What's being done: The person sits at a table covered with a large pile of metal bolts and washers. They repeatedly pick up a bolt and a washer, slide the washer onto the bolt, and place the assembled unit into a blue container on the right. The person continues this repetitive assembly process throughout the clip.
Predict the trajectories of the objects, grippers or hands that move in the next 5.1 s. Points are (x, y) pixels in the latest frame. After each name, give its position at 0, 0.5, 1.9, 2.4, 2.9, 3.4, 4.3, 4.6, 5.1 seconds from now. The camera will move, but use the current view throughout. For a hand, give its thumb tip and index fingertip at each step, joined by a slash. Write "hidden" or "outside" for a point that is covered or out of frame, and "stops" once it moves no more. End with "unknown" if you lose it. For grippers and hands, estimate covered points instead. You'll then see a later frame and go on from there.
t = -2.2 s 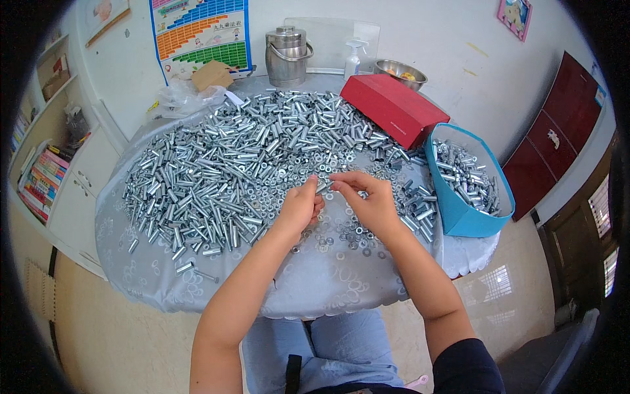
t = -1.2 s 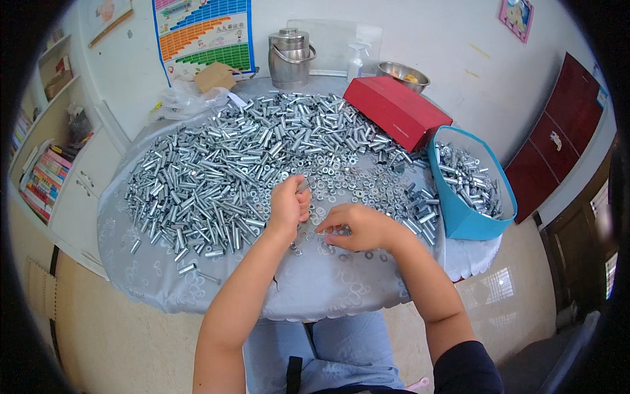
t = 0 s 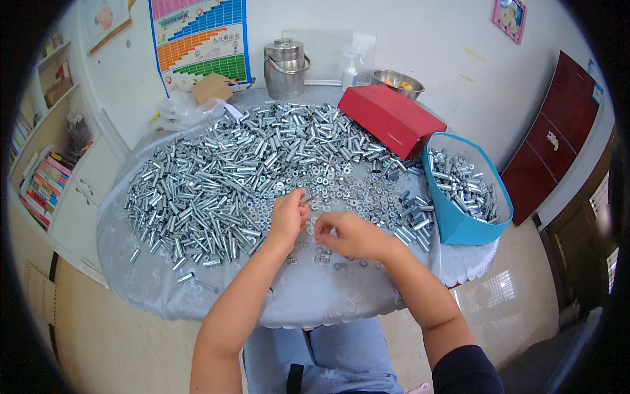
metal bolt with sleeve: (304, 198) (316, 202) (319, 212) (320, 202) (303, 196) (315, 200) (319, 207) (322, 210) (327, 212)
small metal washer: (319, 239) (328, 196) (323, 204) (326, 197) hidden hidden hidden hidden hidden
metal hex nut: hidden hidden hidden hidden (326, 253) (334, 194) (331, 205) (333, 207) (337, 210)
left hand: (301, 189)/(294, 212) (308, 191)/(303, 213) (320, 186)/(323, 208) (317, 188)/(306, 215) (297, 187)/(293, 210) (305, 189)/(299, 214) (308, 190)/(311, 217) (310, 192)/(313, 222) (315, 194)/(316, 224)
right hand: (321, 240)/(321, 234) (335, 199)/(335, 190) (330, 205)/(329, 201) (331, 200)/(333, 194) (333, 258)/(328, 249) (338, 203)/(339, 191) (333, 211)/(335, 204) (332, 209)/(335, 209) (332, 215)/(337, 217)

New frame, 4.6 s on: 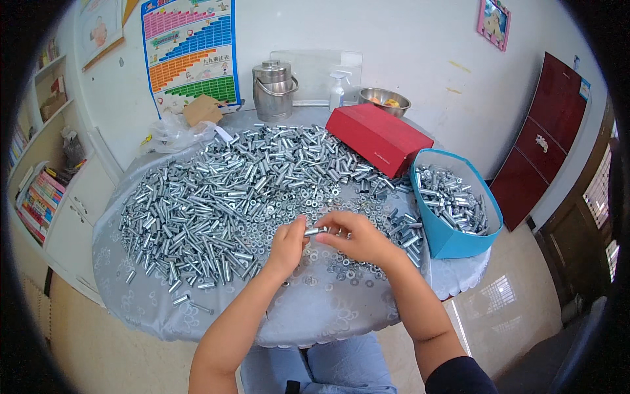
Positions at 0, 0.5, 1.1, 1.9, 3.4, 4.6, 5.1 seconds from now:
metal bolt with sleeve: (312, 231) (317, 234) (316, 235) (313, 231) (314, 229) (330, 199) hidden
right hand: (321, 231)/(324, 231) (321, 237)/(327, 238) (321, 237)/(323, 235) (318, 237)/(321, 232) (320, 236)/(325, 232) (347, 196)/(343, 213) (461, 175)/(441, 170)

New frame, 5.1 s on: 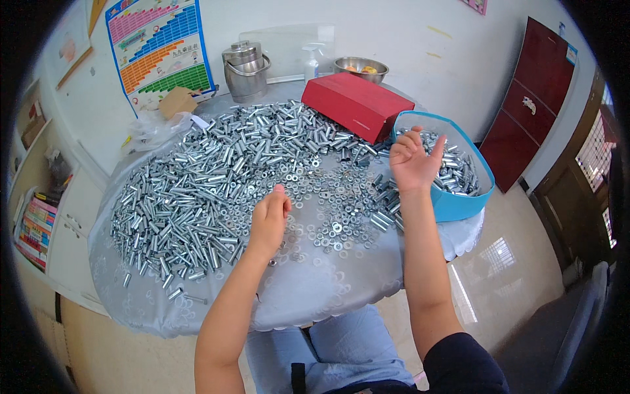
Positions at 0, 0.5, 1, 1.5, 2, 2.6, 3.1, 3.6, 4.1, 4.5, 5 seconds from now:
metal bolt: hidden hidden hidden hidden hidden hidden hidden (256, 182) (285, 188) (286, 194) (287, 204)
metal sleeve tube: hidden hidden hidden hidden hidden hidden (340, 165) (317, 173) (308, 178) (299, 189) (290, 201)
left hand: (279, 187)/(287, 213) (272, 187)/(269, 205) (251, 190)/(246, 194) (218, 197)/(214, 189) (224, 199)/(222, 191) (231, 199)/(230, 191) (239, 197)/(232, 194) (258, 186)/(255, 178) (284, 187)/(287, 187) (283, 186)/(287, 189) (278, 178)/(296, 203)
right hand: (444, 135)/(422, 130) (360, 143)/(359, 152) (367, 174)/(362, 159) (364, 174)/(362, 167) (366, 176)/(362, 168) (357, 171)/(354, 162) (339, 172)/(337, 160) (320, 180)/(317, 168) (314, 178)/(309, 170) (304, 193)/(299, 184) (293, 201)/(288, 197)

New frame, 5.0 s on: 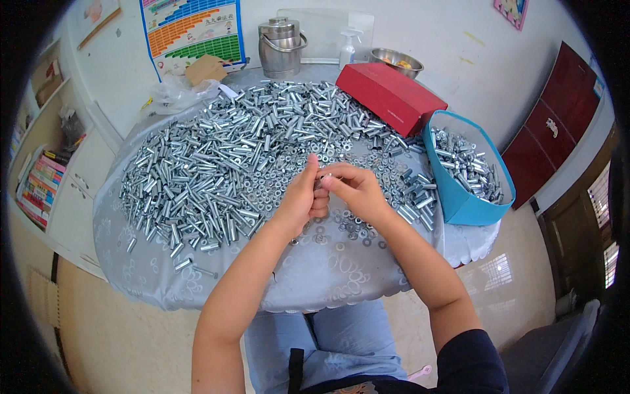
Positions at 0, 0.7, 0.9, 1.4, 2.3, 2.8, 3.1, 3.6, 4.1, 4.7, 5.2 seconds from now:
metal bolt: (318, 183) (324, 179) (319, 178) (294, 166) (310, 173) (320, 178) (318, 178) (301, 169) (301, 167) (314, 176) (322, 177)
flat metal washer: hidden hidden hidden hidden (322, 197) (330, 169) (326, 173) hidden hidden hidden hidden
left hand: (312, 155)/(327, 184) (319, 157)/(312, 193) (310, 156)/(306, 191) (281, 148)/(288, 182) (299, 155)/(301, 189) (308, 162)/(307, 193) (308, 161)/(304, 193) (290, 153)/(294, 184) (289, 154)/(291, 185) (304, 156)/(301, 187) (312, 161)/(305, 191)
right hand: (325, 181)/(320, 176) (334, 170)/(327, 170) (331, 175)/(325, 171) (327, 212)/(323, 203) (323, 199)/(327, 194) (335, 173)/(334, 166) (333, 177)/(329, 166) (331, 198)/(323, 176) (341, 220)/(347, 210) (341, 176)/(343, 173) (340, 173)/(341, 168)

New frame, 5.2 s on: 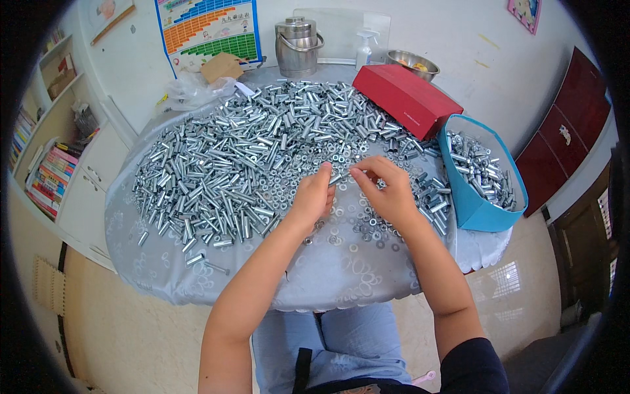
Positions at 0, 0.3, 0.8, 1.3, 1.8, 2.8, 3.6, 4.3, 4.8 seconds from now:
right hand: (356, 175)/(357, 170) (354, 176)/(356, 169) (351, 176)/(350, 173) (357, 204)/(352, 191) (368, 223)/(360, 209) (356, 181)/(355, 169) (351, 188)/(354, 186) (352, 181)/(357, 200) (352, 186)/(351, 189)

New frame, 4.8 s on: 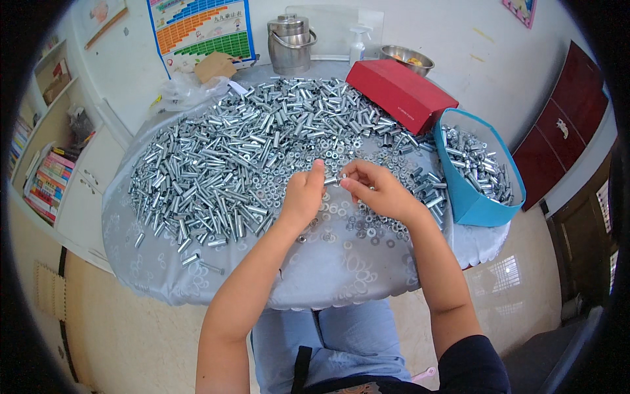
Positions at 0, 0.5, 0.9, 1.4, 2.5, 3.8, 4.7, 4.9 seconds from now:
right hand: (345, 182)/(344, 186) (345, 186)/(349, 191) (341, 186)/(345, 184) (342, 183)/(345, 184) (347, 206)/(348, 195) (344, 181)/(344, 169) (339, 192)/(345, 189) (342, 183)/(346, 183)

